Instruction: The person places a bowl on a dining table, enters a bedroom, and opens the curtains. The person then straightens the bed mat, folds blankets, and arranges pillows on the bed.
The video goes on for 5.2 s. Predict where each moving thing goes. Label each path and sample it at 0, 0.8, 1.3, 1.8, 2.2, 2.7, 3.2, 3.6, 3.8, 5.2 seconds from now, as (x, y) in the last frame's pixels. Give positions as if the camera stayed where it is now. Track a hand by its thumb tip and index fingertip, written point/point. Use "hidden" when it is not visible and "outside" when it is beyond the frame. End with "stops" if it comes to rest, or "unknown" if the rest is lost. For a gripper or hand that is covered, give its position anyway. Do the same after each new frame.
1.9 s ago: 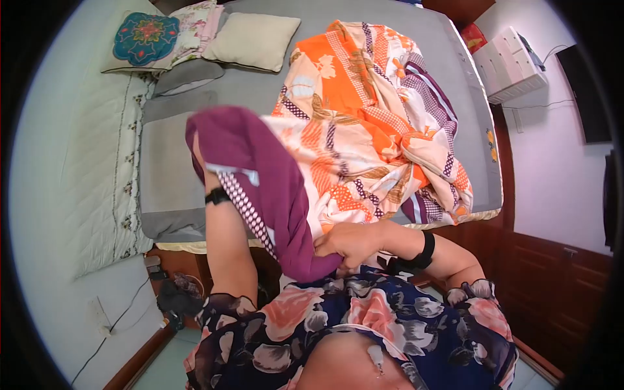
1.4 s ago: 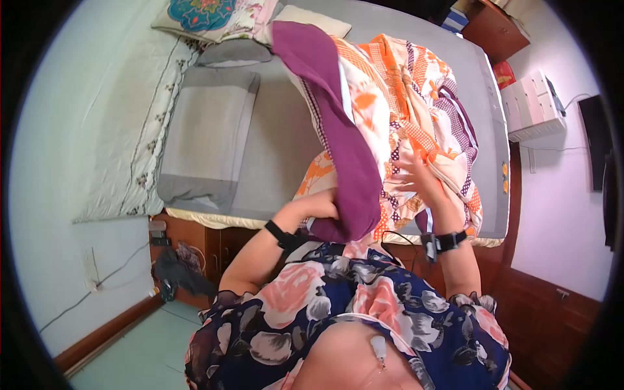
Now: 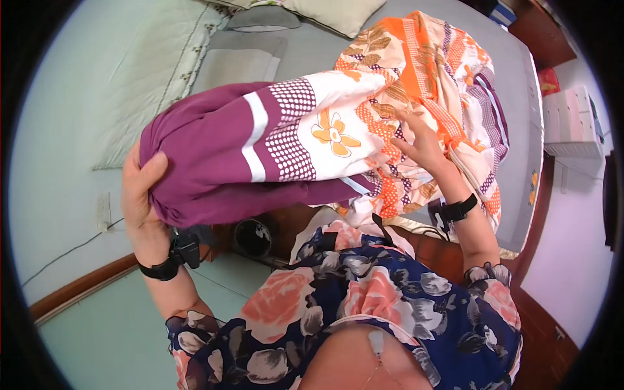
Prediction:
orange and purple floral blanket: (366, 127) (370, 128) (332, 136) (339, 123) (331, 125) (348, 137) (257, 91) (321, 105) (344, 113) (478, 154)
left hand: (161, 151)/(171, 120) (284, 245)/(287, 237) (228, 225)/(230, 205) (88, 198)/(80, 185) (36, 259)/(28, 255) (80, 220)/(80, 218) (128, 36)/(109, 49) (269, 132)/(257, 114) (296, 147)/(289, 135) (508, 192)/(500, 171)
right hand: (395, 139)/(399, 109) (379, 179)/(371, 176) (301, 46)/(280, 42) (394, 129)/(386, 105) (356, 147)/(356, 147) (566, 177)/(568, 159) outside unknown

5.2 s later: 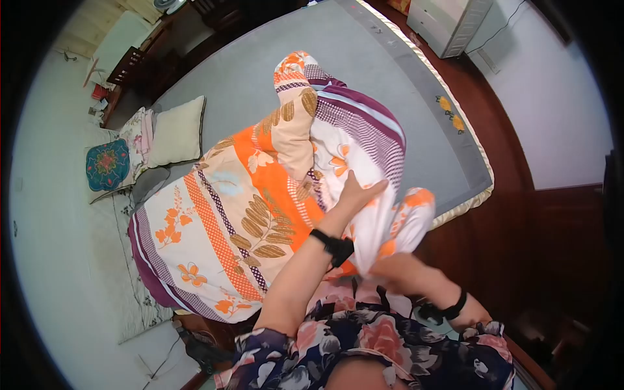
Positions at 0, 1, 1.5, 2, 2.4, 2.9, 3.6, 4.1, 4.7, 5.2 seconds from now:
orange and purple floral blanket: (283, 200) (268, 209) (290, 213) (301, 218) (302, 220) (277, 225) (278, 228) (307, 232) (234, 243) (372, 159)
left hand: (375, 180)/(353, 167) (356, 279)/(381, 255) (346, 272)/(355, 260) (359, 235)/(363, 228) (341, 267)/(343, 264) (325, 274)/(330, 267) (371, 261)/(374, 245) (229, 218)/(245, 221) (146, 222)/(154, 214) (298, 149)/(300, 149)
right hand: (386, 283)/(377, 272) (437, 109)/(423, 101) (384, 235)/(372, 227) (398, 244)/(384, 240) (412, 223)/(397, 222) (359, 308)/(357, 301) (469, 261)/(463, 239) unknown

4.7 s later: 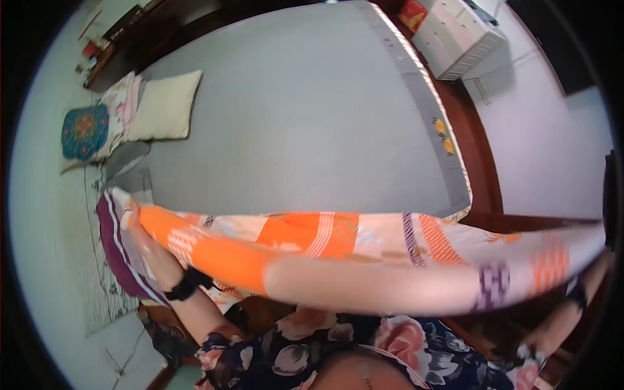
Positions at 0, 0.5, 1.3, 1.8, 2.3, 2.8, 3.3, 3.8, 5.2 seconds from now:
orange and purple floral blanket: (327, 258) (381, 171) (410, 170) (399, 168) (369, 178) (372, 184) (388, 198) (449, 162) (279, 184)
left hand: (137, 208)/(146, 200) (312, 149)/(311, 149) (367, 240)/(365, 242) (368, 249)/(365, 250) (331, 236)/(323, 220) (334, 211)/(329, 193) (288, 259)/(284, 260) (182, 191)/(176, 188) (259, 280)/(263, 280)

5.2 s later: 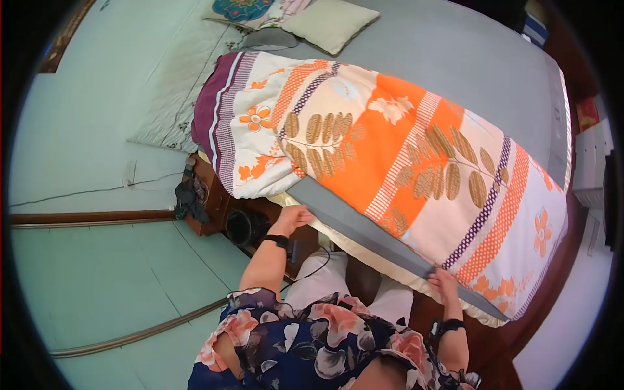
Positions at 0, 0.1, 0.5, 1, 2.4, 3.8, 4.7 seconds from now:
orange and purple floral blanket: (385, 161) (385, 161) (385, 161) (228, 113) (175, 82) (272, 104) (156, 105)
left hand: (304, 204)/(307, 207) (274, 197)/(278, 200) (199, 151)/(203, 153) (196, 136)/(206, 137) (122, 91)/(121, 91) (209, 144)/(225, 155) (150, 113)/(156, 108)
right hand: (440, 269)/(436, 270) (412, 251)/(408, 254) (333, 186)/(327, 195) (337, 166)/(337, 166) (450, 96)/(455, 89) (316, 143)/(317, 141) (276, 132)/(283, 129)

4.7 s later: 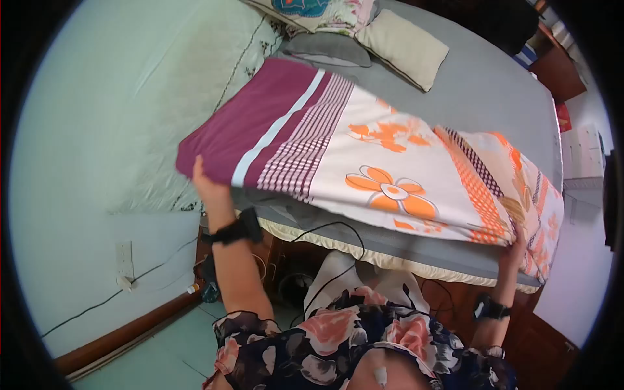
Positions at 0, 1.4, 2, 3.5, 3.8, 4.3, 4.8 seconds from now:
orange and purple floral blanket: (380, 166) (573, 288) (573, 288) (561, 248) (573, 229) (553, 233) (579, 253)
left hand: (198, 152)/(207, 141) (409, 217)/(407, 220) (514, 289)/(511, 289) (552, 274)/(548, 277) (573, 264)/(574, 258) (569, 271)/(567, 268) (589, 291)/(587, 293)

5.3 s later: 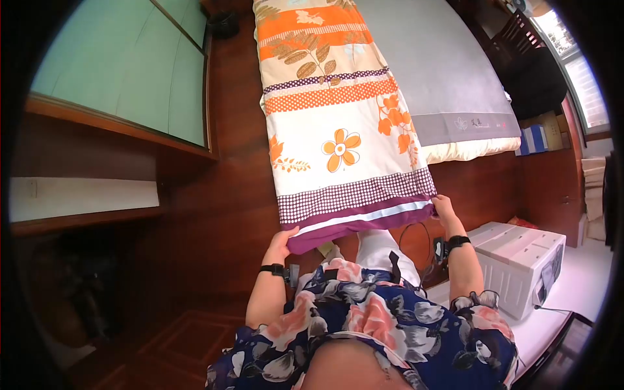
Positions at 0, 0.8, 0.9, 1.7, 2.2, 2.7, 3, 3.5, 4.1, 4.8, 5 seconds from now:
orange and purple floral blanket: (336, 107) (326, 65) (326, 65) (327, 74) (321, 63) (321, 56) (321, 59) (321, 62) (320, 57) (308, 43) (308, 43)
left hand: (297, 224)/(299, 221) (277, 121)/(265, 128) (278, 137)/(265, 149) (279, 141)/(275, 139) (259, 152)/(262, 157) (266, 94)/(265, 103) (271, 104)/(272, 112) (259, 131)/(261, 141) (269, 93)/(267, 101) (263, 105)/(261, 111) (215, 87)/(216, 93)
right hand: (431, 197)/(429, 198) (408, 93)/(409, 98) (407, 117)/(414, 115) (401, 110)/(402, 112) (405, 126)/(406, 131) (391, 76)/(397, 83) (382, 89)/(385, 97) (405, 121)/(409, 128) (376, 72)/(384, 71) (276, 83)/(286, 68) (266, 84)/(285, 72)

